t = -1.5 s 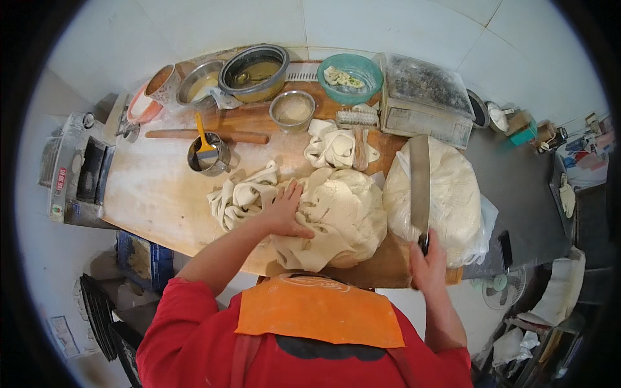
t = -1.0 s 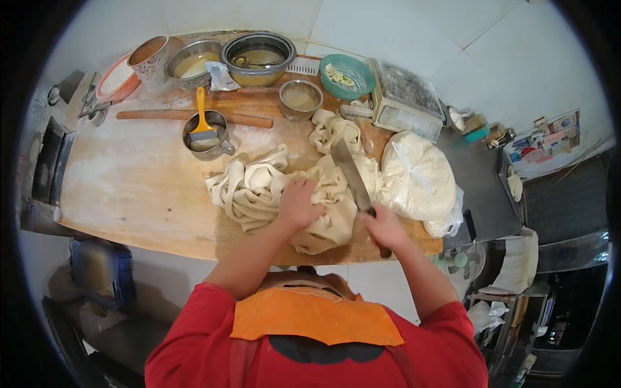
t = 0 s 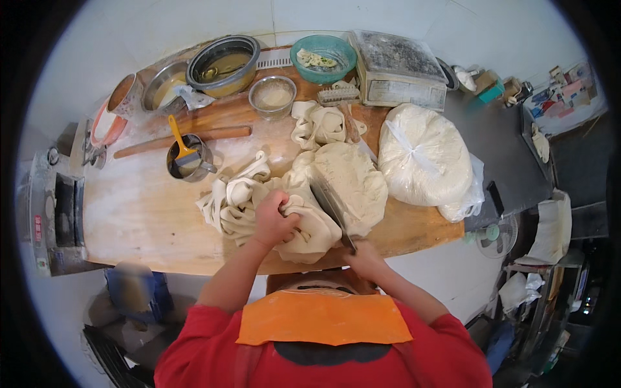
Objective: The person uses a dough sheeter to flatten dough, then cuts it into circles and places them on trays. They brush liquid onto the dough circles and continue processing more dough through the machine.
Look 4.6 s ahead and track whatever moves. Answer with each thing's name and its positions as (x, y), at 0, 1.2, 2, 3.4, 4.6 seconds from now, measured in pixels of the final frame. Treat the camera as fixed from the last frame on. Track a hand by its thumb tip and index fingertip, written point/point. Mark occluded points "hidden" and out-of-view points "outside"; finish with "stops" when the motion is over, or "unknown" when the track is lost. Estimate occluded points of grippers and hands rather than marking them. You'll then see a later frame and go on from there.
cleaver with wooden handle: (331, 209) (355, 259) (354, 261) (375, 128) (375, 128)
batch of dough: (303, 223) (301, 232) (257, 246) (232, 199) (244, 192)
left hand: (295, 213)/(286, 204) (299, 222)/(303, 196) (247, 254)/(241, 236) (264, 196)/(260, 182) (35, 252)/(40, 245)
right hand: (345, 259)/(348, 257) (367, 295)/(372, 298) (369, 296)/(373, 298) (274, 219)/(272, 201) outside/(109, 386)

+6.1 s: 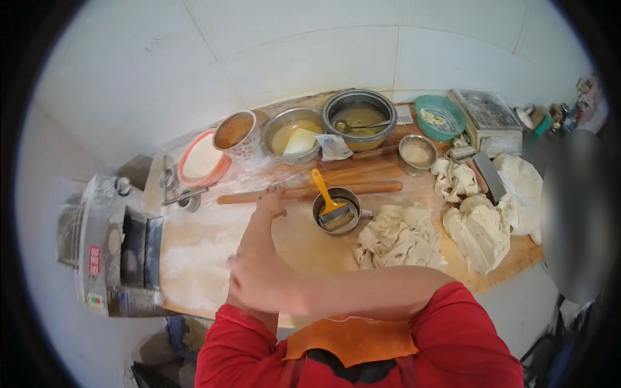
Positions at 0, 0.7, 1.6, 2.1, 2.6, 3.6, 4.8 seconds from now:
batch of dough: (400, 239) (400, 239) (400, 239) (400, 239) (400, 239) (400, 239) (398, 251)
long wooden rolling pin: (309, 192) (296, 175) stops
left hand: (281, 208)/(279, 190) (269, 176)/(265, 176) (276, 177)/(272, 177) (304, 156)/(301, 154) (253, 153)/(257, 153) (239, 176)/(241, 175) (397, 238)/(386, 225)
right hand: (238, 274)/(243, 266) (234, 281)/(237, 274) (268, 312)/(268, 300) (302, 221)/(309, 213) (317, 312)/(314, 295) (323, 251)/(318, 248) (420, 233)/(428, 221)

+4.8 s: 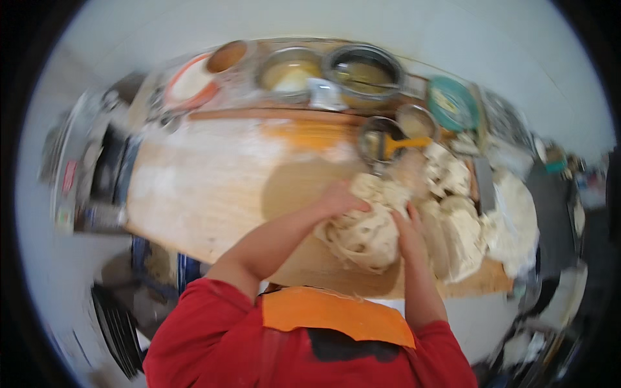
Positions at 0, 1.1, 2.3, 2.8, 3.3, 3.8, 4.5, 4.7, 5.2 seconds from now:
batch of dough: (365, 225) (166, 211) (68, 141) (71, 133) (68, 137) (120, 167) (128, 172) (136, 166) (134, 181)
left hand: (367, 211)/(361, 193) (163, 203)/(173, 197) (66, 150)/(63, 139) (70, 148)/(64, 138) (69, 149)/(64, 138) (69, 149)/(66, 139) (67, 187)/(63, 174) (147, 192)/(141, 173) (175, 207)/(175, 208)
right hand: (393, 214)/(407, 204) (196, 187)/(198, 186) (79, 227)/(73, 220) (74, 228)/(69, 220) (88, 182)/(85, 168) (126, 159)/(132, 159) (149, 174)/(154, 171) (168, 177)/(173, 173) (195, 187)/(200, 183)

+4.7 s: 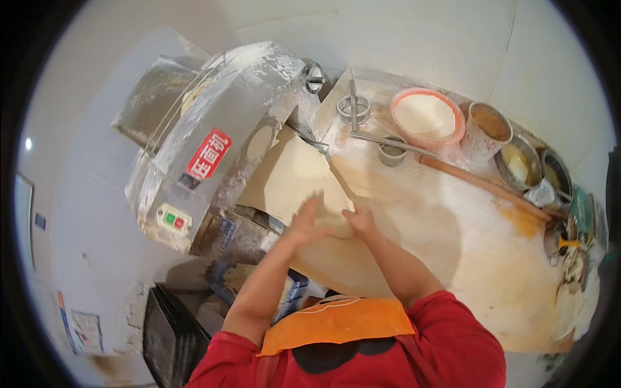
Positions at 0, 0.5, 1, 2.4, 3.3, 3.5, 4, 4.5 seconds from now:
batch of dough: (301, 184) (320, 208) (302, 192) (338, 218) (336, 215) (358, 222) (348, 214) (366, 223)
left hand: (331, 230)/(319, 199) (376, 260)/(371, 260) (327, 245)/(312, 221) (348, 290)/(349, 282) (328, 277)/(329, 263) (342, 278)/(343, 267) (318, 222)/(308, 226) (359, 233)/(351, 207)
right hand: (344, 212)/(347, 208) (414, 243)/(413, 238) (336, 185)/(350, 172) (429, 213)/(438, 202) (406, 221)/(416, 209) (430, 200)/(441, 189) (391, 213)/(403, 219) (421, 145)/(420, 140)

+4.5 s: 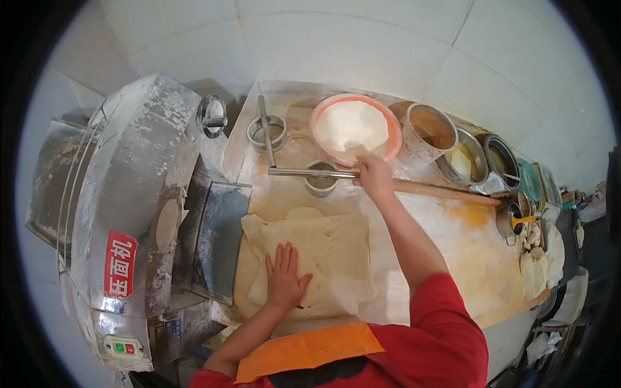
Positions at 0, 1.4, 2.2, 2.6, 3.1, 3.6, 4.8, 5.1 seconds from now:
batch of dough: (315, 264) (298, 267) (72, 181) (83, 178) (75, 168) (206, 227) (255, 252) (276, 261)
left hand: (310, 275)/(294, 250) (256, 267)/(256, 252) (71, 214)/(54, 175) (82, 213)/(66, 168) (76, 207)/(69, 169) (80, 200)/(78, 172) (319, 308)/(313, 307) (370, 312)/(363, 311)
right hand: (361, 164)/(358, 158) (363, 246)/(348, 242) (140, 194)/(141, 194) (255, 241)/(255, 240) (217, 232)/(218, 227) (205, 217)/(208, 214) (336, 265)/(333, 259) (399, 254)/(395, 245)

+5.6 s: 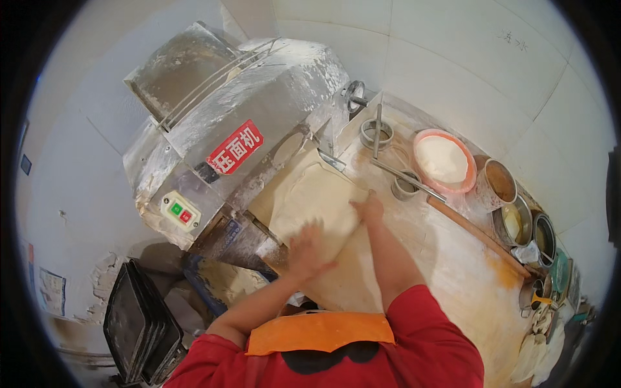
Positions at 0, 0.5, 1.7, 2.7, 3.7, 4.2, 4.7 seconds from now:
batch of dough: (315, 204) (344, 223) (364, 251) (374, 244) (374, 244) (374, 244) (383, 254)
left hand: (330, 256)/(316, 226) (374, 299)/(372, 289) (321, 248)/(324, 248) (263, 233)/(239, 206) (175, 222)/(124, 223) (190, 223)/(147, 213) (346, 253)/(334, 256)
right hand: (354, 203)/(368, 196) (434, 243)/(440, 231) (414, 206)/(422, 192) (414, 243)/(422, 237) (413, 121)/(416, 121) (426, 224)/(424, 220) (414, 289)/(421, 290)

